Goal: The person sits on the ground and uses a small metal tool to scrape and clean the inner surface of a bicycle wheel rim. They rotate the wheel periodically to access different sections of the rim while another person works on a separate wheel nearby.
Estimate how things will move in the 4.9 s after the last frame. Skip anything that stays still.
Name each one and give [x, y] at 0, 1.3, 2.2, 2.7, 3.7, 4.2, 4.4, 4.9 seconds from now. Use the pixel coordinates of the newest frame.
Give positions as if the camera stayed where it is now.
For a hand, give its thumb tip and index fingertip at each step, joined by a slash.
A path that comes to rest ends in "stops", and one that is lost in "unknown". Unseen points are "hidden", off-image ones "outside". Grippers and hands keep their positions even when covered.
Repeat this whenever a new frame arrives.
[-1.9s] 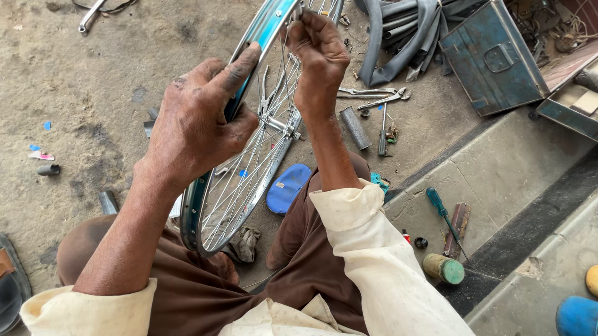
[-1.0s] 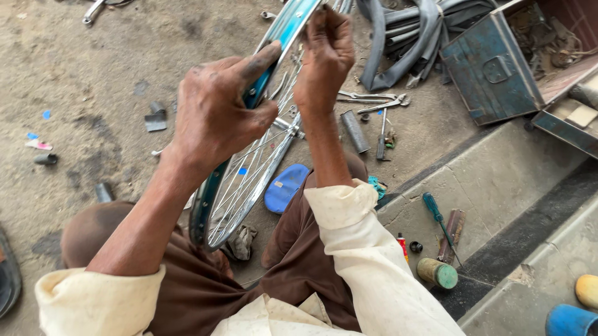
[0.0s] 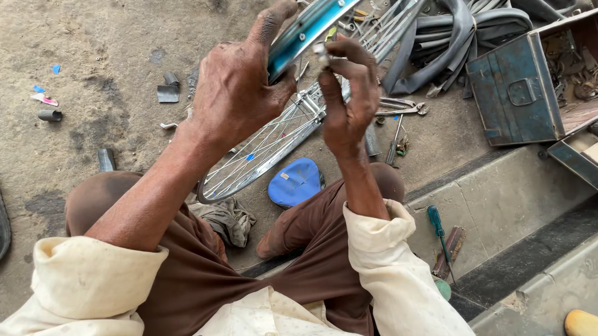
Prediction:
spoked bicycle wheel with blue rim: [301, 98] [291, 93] [287, 87] [286, 84] [304, 93] [296, 81] [293, 76] [293, 84]
round metal spoke wrench: [322, 54] [284, 36] [297, 47] [284, 22] [333, 12] [301, 24] [295, 20] [304, 22]
left hand: [289, 66]/[287, 8] [274, 57]/[272, 13] [254, 78]/[245, 4] [256, 86]/outside [283, 63]/outside [257, 64]/outside [256, 73]/outside [280, 65]/outside
right hand: [331, 71]/[332, 64] [293, 56]/[294, 48] [303, 64]/[302, 57] [291, 41]/[290, 27] [346, 14]/[339, 7] [301, 42]/[304, 27] [297, 41]/[297, 28] [306, 34]/[311, 20]

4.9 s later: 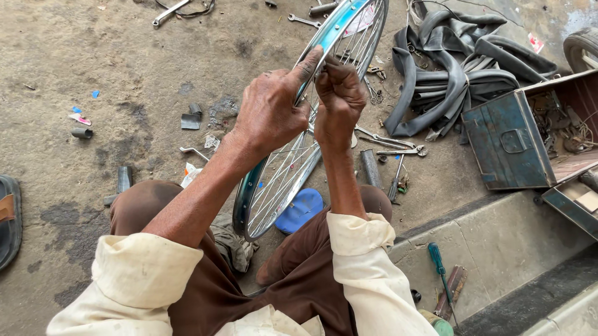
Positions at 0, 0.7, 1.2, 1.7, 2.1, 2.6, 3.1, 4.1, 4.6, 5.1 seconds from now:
spoked bicycle wheel with blue rim: [310, 117] [322, 112] [307, 120] [312, 123] [308, 126] [317, 129] [316, 128] [309, 113] [310, 114] [311, 89]
round metal spoke wrench: [322, 68] [350, 65] [319, 79] [316, 71] [319, 70] [339, 78] [347, 74] [349, 72] hidden hidden
left hand: [300, 100]/[314, 41] [291, 120]/[312, 64] [277, 106]/[301, 40] [276, 108]/[306, 46] [275, 111]/[307, 48] [299, 130]/[308, 76] [301, 124]/[312, 76] [302, 104]/[303, 54] [327, 102]/[329, 54] [322, 90]/[322, 50]
right hand: [323, 78]/[328, 68] [352, 70]/[357, 64] [317, 91]/[317, 85] [327, 73]/[316, 53] [307, 74]/[316, 51] [350, 61]/[348, 50] [362, 64]/[358, 61] [368, 69]/[353, 58] [319, 58]/[315, 51] [318, 67]/[314, 53]

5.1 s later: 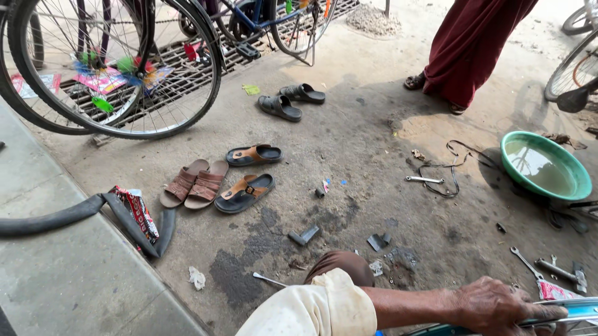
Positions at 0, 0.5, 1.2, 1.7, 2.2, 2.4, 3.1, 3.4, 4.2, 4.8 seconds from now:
spoked bicycle wheel with blue rim: [523, 325] outside outside outside outside outside outside outside outside [510, 335]
round metal spoke wrench: hidden hidden hidden hidden outside outside [540, 330] [537, 323] [560, 330] [537, 323]
left hand: outside/[564, 309] outside/[566, 309] outside/[580, 326] outside/[552, 311] outside/[555, 335] outside/[551, 314] outside/[550, 307] [516, 323]/[549, 300] [478, 319]/[541, 292] [498, 314]/[542, 288]
right hand: [539, 315]/[541, 300] [558, 335]/[547, 315] outside [538, 331]/[555, 324] outside outside outside/[560, 334] [555, 334]/[553, 312] [558, 334]/[558, 316] [530, 326]/[554, 319]

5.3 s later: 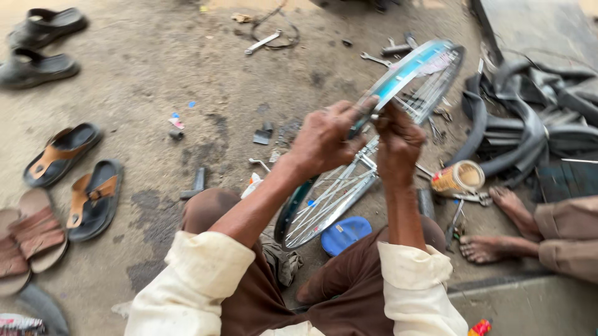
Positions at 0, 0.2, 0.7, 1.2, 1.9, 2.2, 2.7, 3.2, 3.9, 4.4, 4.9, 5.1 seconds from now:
spoked bicycle wheel with blue rim: [369, 151] [370, 154] [368, 150] [372, 158] [361, 163] [370, 161] [377, 151] [368, 150] [368, 153] [364, 150] stops
round metal spoke wrench: [377, 115] [385, 119] hidden hidden [362, 122] [383, 115] [405, 104] [401, 102] [414, 110] [394, 107] [367, 109] [363, 108]
left hand: [362, 136]/[374, 92] [369, 139]/[383, 99] [364, 127]/[373, 97] outside [353, 162]/[350, 104] [361, 138]/[378, 92] [383, 115]/[405, 81] [351, 118]/[369, 79] [342, 112]/[359, 77] [343, 113]/[358, 78] [343, 114]/[361, 77] [353, 116]/[365, 80]
right hand: [380, 118]/[382, 96] [399, 113]/[382, 99] [375, 119]/[376, 97] [369, 124]/[370, 110] [374, 126]/[372, 112] [386, 120]/[390, 109] [399, 109]/[405, 107] [420, 113]/[406, 106] [444, 116]/[419, 111] [420, 109]/[396, 114] [360, 118]/[360, 120] [354, 115]/[364, 118]

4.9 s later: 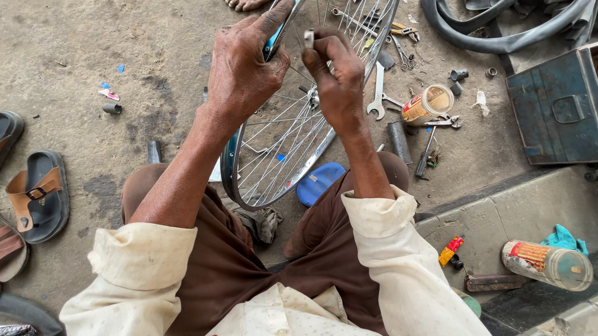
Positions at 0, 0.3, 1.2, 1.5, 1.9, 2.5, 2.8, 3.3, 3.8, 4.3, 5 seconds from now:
spoked bicycle wheel with blue rim: [308, 95] [310, 93] [330, 88] [331, 92] [330, 89] [329, 83] [337, 88] [339, 80] [338, 86] [344, 85] [348, 84]
round metal spoke wrench: [309, 40] [305, 40] [339, 42] [338, 40] [336, 37] [331, 32] [354, 28] [350, 44] [354, 43] [354, 38] [354, 30]
left hand: [280, 51]/outside [291, 52]/outside [319, 68]/[337, 22] [331, 67]/[345, 17] [332, 55]/[341, 10] [331, 47]/[335, 6] [331, 60]/[348, 9] [334, 63]/outside [342, 67]/[355, 7] [341, 74]/[350, 19] [324, 83]/[341, 14]
right hand: [303, 52]/[304, 55] [296, 50]/[309, 53] [358, 26]/[350, 27] [363, 30]/[358, 31] [343, 37]/[346, 27] [335, 38]/[337, 40] [361, 28]/[369, 14] [350, 56]/[356, 49] [360, 39]/[363, 28] [358, 42]/[366, 27] [362, 34]/[357, 29]

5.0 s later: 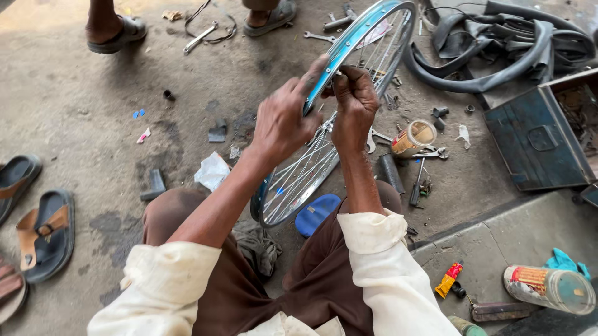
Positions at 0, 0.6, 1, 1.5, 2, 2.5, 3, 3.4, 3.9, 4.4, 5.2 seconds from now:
spoked bicycle wheel with blue rim: [334, 117] [314, 118] [307, 117] [311, 122] [327, 122] [321, 113] [328, 114] [330, 111] [330, 109] [330, 114] [357, 115]
round metal spoke wrench: [336, 75] [303, 89] [304, 83] [310, 84] [315, 86] [320, 88] [334, 87] [331, 91] [329, 86] [336, 92] hidden
left hand: [314, 116]/[323, 62] [298, 100]/[296, 67] [295, 103]/[293, 68] [311, 106]/[307, 74] [324, 114]/[333, 69] [320, 103]/[317, 60] [324, 112]/[326, 68] [325, 109]/[330, 67] [325, 104]/[327, 63] [324, 117]/[326, 71] [300, 130]/[319, 98]
right hand: [343, 77]/[339, 74] [302, 98]/[307, 89] [311, 86]/[310, 74] [319, 88]/[323, 82] [352, 75]/[353, 69] [321, 99]/[321, 84] [337, 93]/[337, 82] [341, 86]/[339, 80] [325, 87]/[327, 83] [329, 87]/[338, 74] [329, 85]/[325, 69]

